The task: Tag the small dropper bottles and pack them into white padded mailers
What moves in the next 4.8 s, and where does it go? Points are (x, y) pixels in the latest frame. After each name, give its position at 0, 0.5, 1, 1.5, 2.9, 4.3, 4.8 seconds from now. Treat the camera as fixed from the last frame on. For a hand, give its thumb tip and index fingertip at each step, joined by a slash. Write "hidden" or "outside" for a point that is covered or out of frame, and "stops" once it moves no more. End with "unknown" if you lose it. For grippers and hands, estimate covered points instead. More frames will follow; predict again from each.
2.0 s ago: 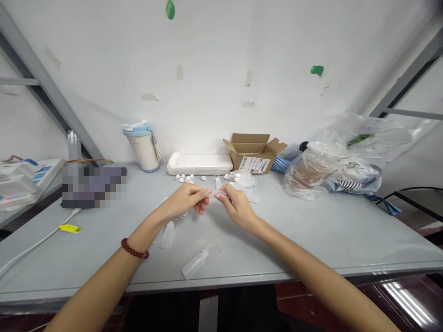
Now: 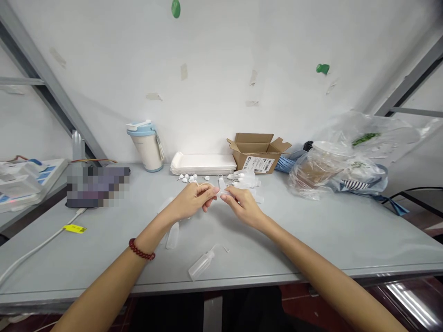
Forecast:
small translucent dropper bottle: (220, 194) (224, 190) (228, 191) (230, 192) (230, 192) hidden hidden
small translucent dropper bottle: (201, 265) (201, 265) (201, 265) (198, 272) hidden (217, 199) (217, 196)
left hand: (219, 189)/(209, 204) (212, 191)/(212, 192) (199, 182)/(201, 182) (197, 182)/(200, 183) (204, 212)/(206, 219) (215, 191)/(214, 186) (217, 194)/(216, 187)
right hand: (221, 194)/(225, 203) (223, 191)/(223, 190) (226, 191)/(220, 187) (198, 283)/(191, 272) (216, 218)/(208, 219) (220, 209)/(215, 197) (218, 205)/(215, 191)

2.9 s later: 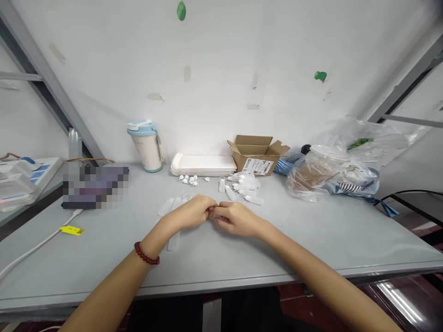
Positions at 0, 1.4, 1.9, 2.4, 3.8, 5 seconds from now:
small translucent dropper bottle: hidden (218, 200) (219, 197) (225, 186) (224, 192) (223, 197)
small white bottle cap: hidden hidden hidden (195, 180) (218, 187) (219, 196)
left hand: (206, 213)/(208, 220) (217, 193)/(216, 187) (219, 195)/(218, 188) (196, 176)/(201, 179) (219, 186)/(223, 186) (226, 193)/(223, 201)
right hand: (218, 220)/(210, 220) (221, 210)/(217, 198) (219, 206)/(216, 192) (227, 193)/(224, 182) (226, 188)/(222, 192) (226, 189)/(224, 191)

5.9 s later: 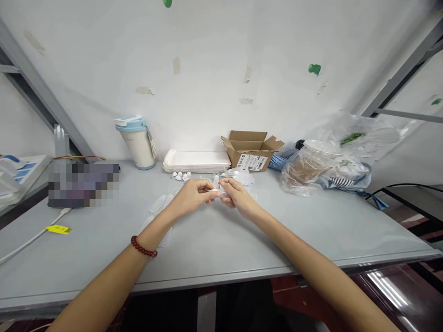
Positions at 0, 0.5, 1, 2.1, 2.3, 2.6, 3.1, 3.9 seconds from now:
left hand: (222, 193)/(217, 197) (222, 192)/(216, 199) (218, 182)/(211, 197) (216, 182)/(209, 198) (215, 185)/(211, 197) (216, 186)/(216, 189) (217, 189)/(213, 196) (217, 192)/(210, 203)
right hand: (221, 181)/(222, 186) (223, 180)/(224, 184) (219, 184)/(221, 183) (223, 182)/(218, 185) (223, 182)/(221, 189) (223, 181)/(223, 189) (221, 183)/(222, 190) (220, 184)/(226, 195)

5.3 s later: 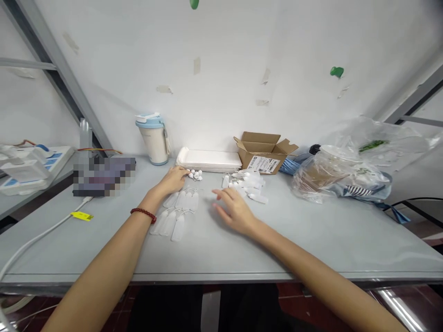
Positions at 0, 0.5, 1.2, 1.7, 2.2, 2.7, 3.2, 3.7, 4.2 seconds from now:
small translucent dropper bottle: (195, 201) (197, 201) (214, 193) (215, 189) (219, 188) (221, 185) (224, 186) stops
small white bottle cap: hidden (190, 173) (201, 173) (212, 177) (212, 179) (212, 181) (216, 182) (217, 183) (218, 186)
left hand: (183, 177)/(191, 173) (183, 178)/(193, 174) (210, 174)/(206, 176) (215, 178)/(214, 180) (215, 179)/(213, 184) (218, 179)/(215, 186) (219, 183)/(217, 178) (220, 180)/(215, 189) (221, 190)/(220, 186)
right hand: (216, 204)/(211, 192) (196, 215)/(192, 202) (213, 199)/(208, 196) (214, 205)/(214, 205) (226, 190)/(225, 192) (230, 181)/(228, 189) (232, 179)/(232, 187) stops

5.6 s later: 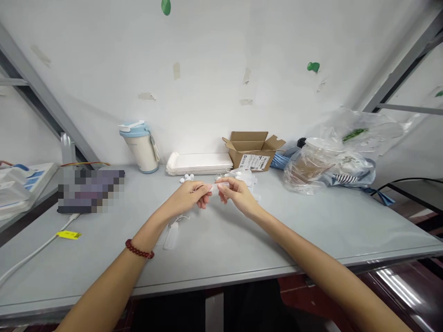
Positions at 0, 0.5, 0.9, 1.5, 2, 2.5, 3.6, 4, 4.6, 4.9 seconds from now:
small translucent dropper bottle: hidden hidden (181, 207) (181, 207) (181, 207) (180, 208) (209, 195) (208, 193) (217, 192) (216, 195)
small white bottle cap: (213, 188) (209, 192) (218, 174) hidden hidden hidden hidden hidden hidden hidden
left hand: (214, 185)/(209, 200) (215, 194)/(208, 202) (191, 176)/(191, 183) (179, 185)/(187, 184) (170, 187)/(181, 184) (168, 187)/(175, 185) (206, 184)/(209, 188) (207, 187)/(208, 191) (212, 190)/(212, 191) (214, 190)/(208, 201)
right hand: (217, 186)/(215, 185) (217, 186)/(224, 198) (226, 179)/(222, 184) (227, 183)/(225, 179) (196, 226)/(190, 210) (184, 224)/(178, 209) (210, 209)/(208, 210) (215, 205)/(213, 204) (222, 190)/(223, 190) (221, 190)/(222, 191)

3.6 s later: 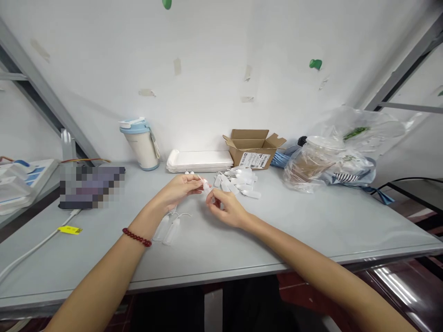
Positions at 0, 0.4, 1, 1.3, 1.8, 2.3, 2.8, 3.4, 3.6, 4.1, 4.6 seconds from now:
small translucent dropper bottle: (209, 192) (209, 189) (217, 188) (216, 191) (217, 189) (219, 188) (217, 183) (218, 185) (218, 185) (217, 189) (220, 181)
small white bottle cap: (204, 183) (205, 183) (210, 186) (209, 189) (209, 187) (211, 187) (210, 184) (211, 187) (211, 185) (209, 190) (212, 179)
left hand: (206, 181)/(209, 185) (207, 183)/(209, 188) (212, 186)/(212, 188) (214, 186)/(209, 198) (213, 182)/(209, 195) (216, 187)/(215, 189) (213, 181)/(209, 193) (216, 186)/(212, 193) (214, 181)/(213, 196) (215, 193)/(210, 204) (188, 176)/(186, 183)
right hand: (211, 205)/(209, 206) (215, 201)/(213, 201) (222, 186)/(223, 186) (221, 186)/(223, 188) (221, 183)/(222, 187) (222, 182)/(223, 186) (225, 181)/(224, 176) (225, 180)/(220, 182) (224, 179)/(220, 180) (221, 185)/(224, 195) (224, 181)/(224, 181)

